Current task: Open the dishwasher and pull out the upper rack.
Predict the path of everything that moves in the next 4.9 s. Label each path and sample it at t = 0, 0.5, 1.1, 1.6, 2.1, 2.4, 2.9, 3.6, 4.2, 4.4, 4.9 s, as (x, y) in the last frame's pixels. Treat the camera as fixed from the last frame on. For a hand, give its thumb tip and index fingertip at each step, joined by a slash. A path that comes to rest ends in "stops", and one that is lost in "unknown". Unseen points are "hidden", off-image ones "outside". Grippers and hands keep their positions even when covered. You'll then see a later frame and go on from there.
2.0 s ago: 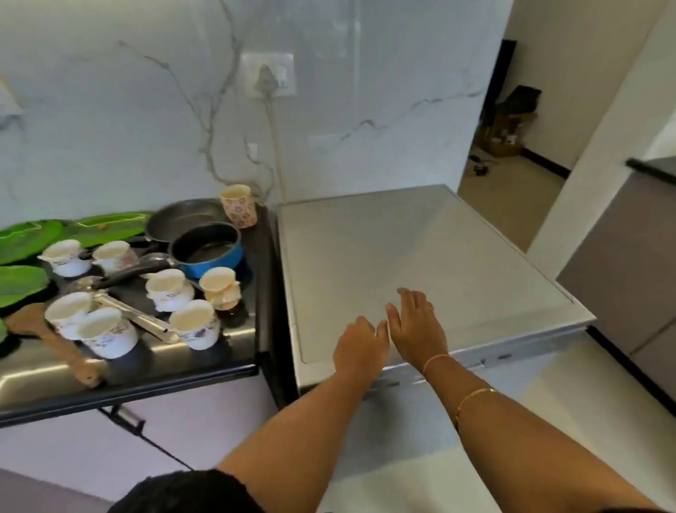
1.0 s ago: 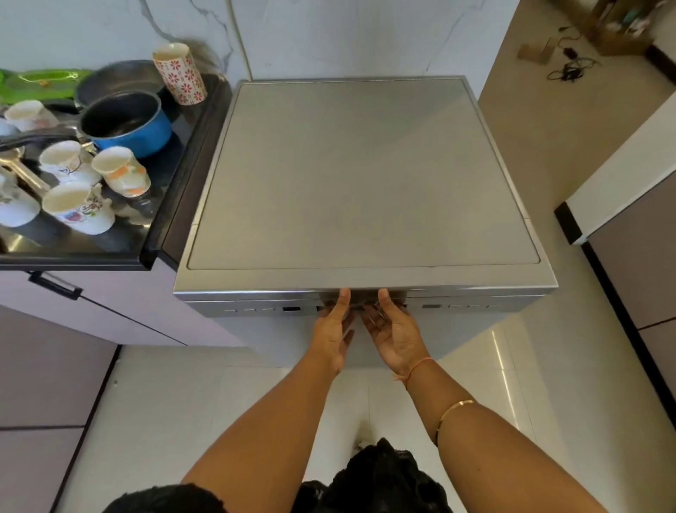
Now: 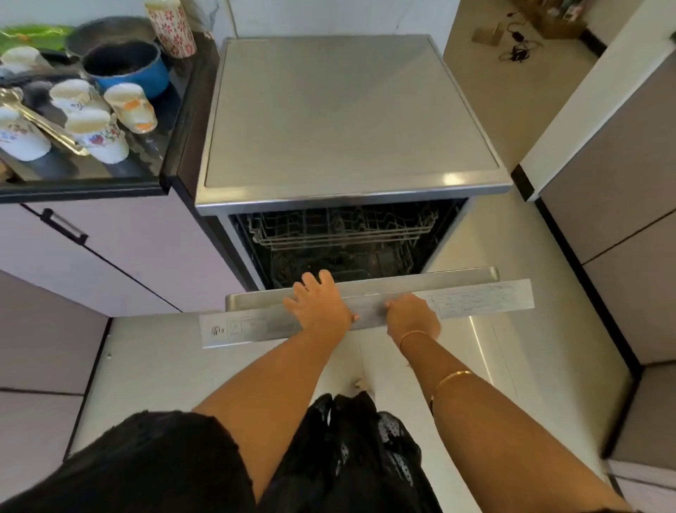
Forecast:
dishwasher door: (368, 309) (371, 371) (363, 399) (361, 418) (361, 406) (353, 377) stops
upper wire dishwasher rack: (340, 225) (340, 225) (340, 225) (340, 225) (340, 225) (340, 225) (340, 225) (345, 215) (350, 248) (353, 262) (361, 312)
left hand: (357, 312)/(323, 275) (362, 433)/(347, 398) (350, 479)/(343, 482) (340, 508)/(347, 480) (351, 490)/(354, 476) (355, 454)/(354, 442) (345, 347)/(340, 328) (333, 255)/(329, 227) (334, 317)/(336, 298) (340, 350)/(338, 329) (352, 433)/(351, 433)
right hand: (395, 304)/(396, 309) (398, 421)/(399, 396) (385, 463)/(387, 462) (385, 486)/(383, 472) (379, 474)/(378, 450) (373, 449)/(372, 449) (347, 344)/(347, 329) (347, 260)/(347, 228) (359, 314)/(352, 296) (361, 341)/(361, 336) (364, 417)/(384, 428)

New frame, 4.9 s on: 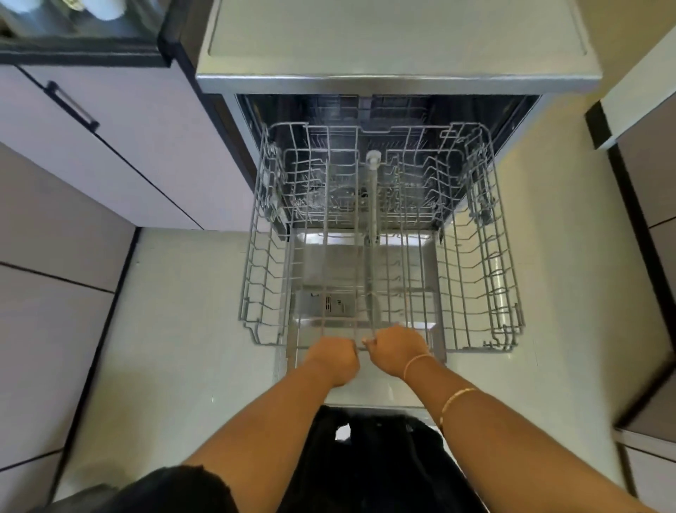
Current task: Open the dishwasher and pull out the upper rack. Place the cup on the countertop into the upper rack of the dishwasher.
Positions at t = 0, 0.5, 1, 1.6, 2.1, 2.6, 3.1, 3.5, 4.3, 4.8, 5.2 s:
upper wire dishwasher rack: (378, 238) (377, 250) (350, 232) stops
white cup with colourful flowers: (103, 7) (103, 7) (103, 7) (103, 7) (103, 7) (103, 7) outside outside (253, 195) (298, 238) (305, 267)
cream cup with orange pattern: outside outside outside outside outside outside outside outside (306, 304) (319, 315) (325, 313)
left hand: (350, 351)/(350, 353) (347, 369)/(345, 349) (282, 314)/(286, 291) outside outside outside outside (87, 10)/outside (230, 219)/(254, 176) (289, 255)/(301, 214) (293, 282)/(304, 245)
right hand: (365, 338)/(385, 353) (366, 366)/(377, 372) (322, 306)/(329, 303) (86, 185)/(67, 201) (41, 27)/(48, 54) outside outside outside (289, 279)/(331, 299) (299, 312)/(337, 314) (311, 316)/(343, 311)

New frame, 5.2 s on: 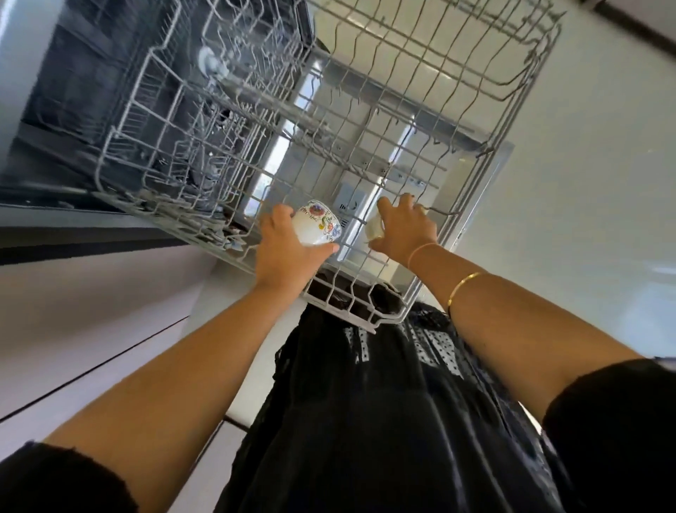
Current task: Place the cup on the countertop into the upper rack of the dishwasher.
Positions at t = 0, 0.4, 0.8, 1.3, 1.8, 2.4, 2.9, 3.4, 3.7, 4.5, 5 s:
white cup with colourful flowers: (316, 224) (328, 221) (333, 222) (354, 210) (356, 212) hidden hidden hidden hidden hidden hidden
cream cup with orange pattern: (377, 226) (376, 229) (388, 223) (388, 225) (387, 225) (400, 226) stops
left hand: (337, 246)/(293, 212) (346, 243)/(313, 205) (348, 243)/(320, 200) (351, 232)/(347, 186) (354, 235)/(353, 167) (303, 212)/(270, 156) outside outside outside outside outside
right hand: (373, 243)/(384, 204) (389, 242)/(376, 209) (399, 245)/(387, 199) (385, 242)/(390, 188) (378, 245)/(385, 194) (339, 219)/(340, 164) (43, 250)/outside outside outside outside outside

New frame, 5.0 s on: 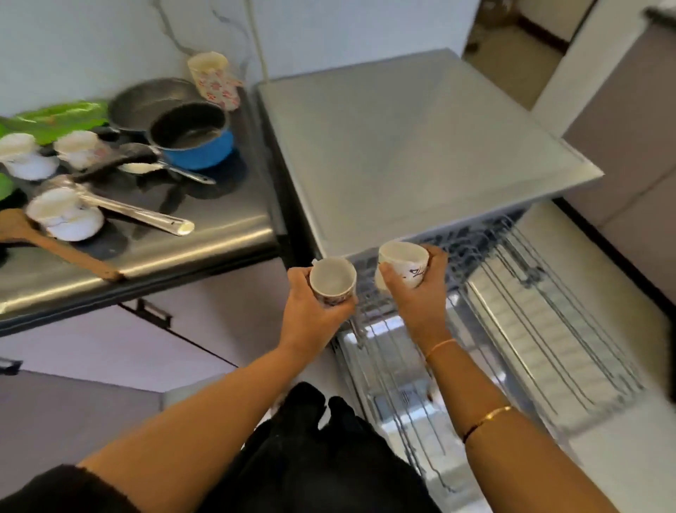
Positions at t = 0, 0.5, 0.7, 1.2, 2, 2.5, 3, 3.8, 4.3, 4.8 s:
white cup with small flowers: (333, 281) (414, 327) (404, 326) (401, 312) (413, 323) stops
white cup with dark branch pattern: (401, 265) (483, 345) (450, 344) (425, 352) (425, 350) (426, 349) (432, 351) stops
left hand: (357, 298)/(318, 276) (439, 346)/(416, 317) (422, 345)/(404, 314) (412, 329)/(391, 297) (411, 335)/(412, 308) (411, 338)/(434, 307) (405, 334)/(421, 298) (287, 277)/(285, 255) (97, 221)/(61, 203) (79, 215)/(41, 205)
right hand: (377, 262)/(411, 247) (468, 332)/(491, 330) (438, 352)/(456, 332) (419, 367)/(422, 335) (412, 369)/(430, 328) (417, 364)/(438, 322) (428, 351)/(446, 315) (315, 277)/(311, 266) (159, 222)/(149, 207) (62, 149)/(66, 124)

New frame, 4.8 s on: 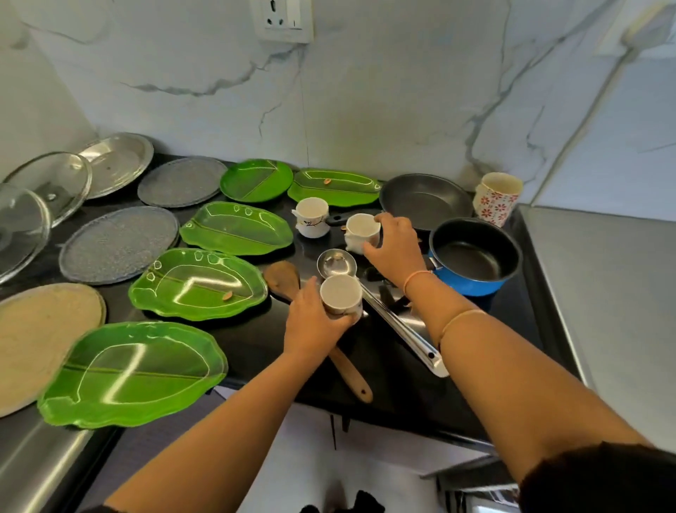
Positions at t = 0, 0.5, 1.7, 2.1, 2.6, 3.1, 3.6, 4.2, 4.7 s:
white cup with dark branch pattern: (341, 296) (339, 295) outside outside outside outside outside stops
white cup with pink pattern: (361, 232) (359, 233) outside outside outside outside outside outside outside
left hand: (358, 313)/(326, 283) (357, 310)/(328, 282) outside outside outside outside outside/(640, 501) outside/(645, 504) outside/(639, 503)
right hand: (367, 241)/(377, 218) (365, 228)/(371, 231) outside outside outside outside outside outside outside

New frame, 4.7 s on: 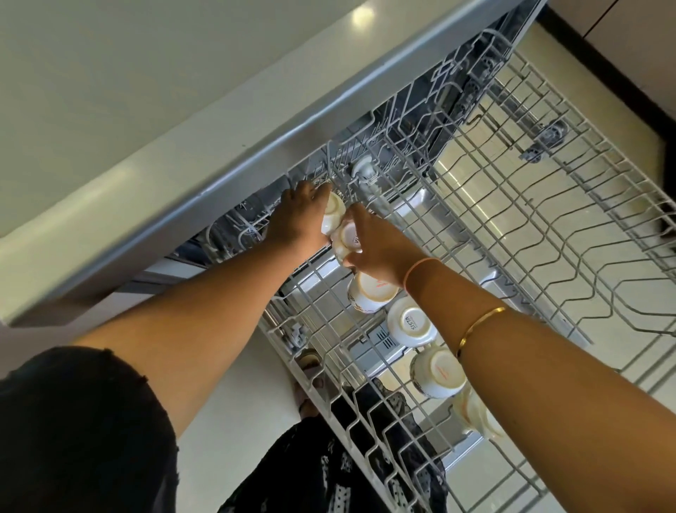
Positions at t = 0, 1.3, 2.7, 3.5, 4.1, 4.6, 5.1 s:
white cup with dark branch pattern: (332, 212) (310, 246) hidden hidden hidden hidden hidden
left hand: (326, 234)/(325, 181) (304, 306)/(295, 240) unknown
right hand: (347, 259)/(343, 220) (330, 326)/(325, 271) unknown

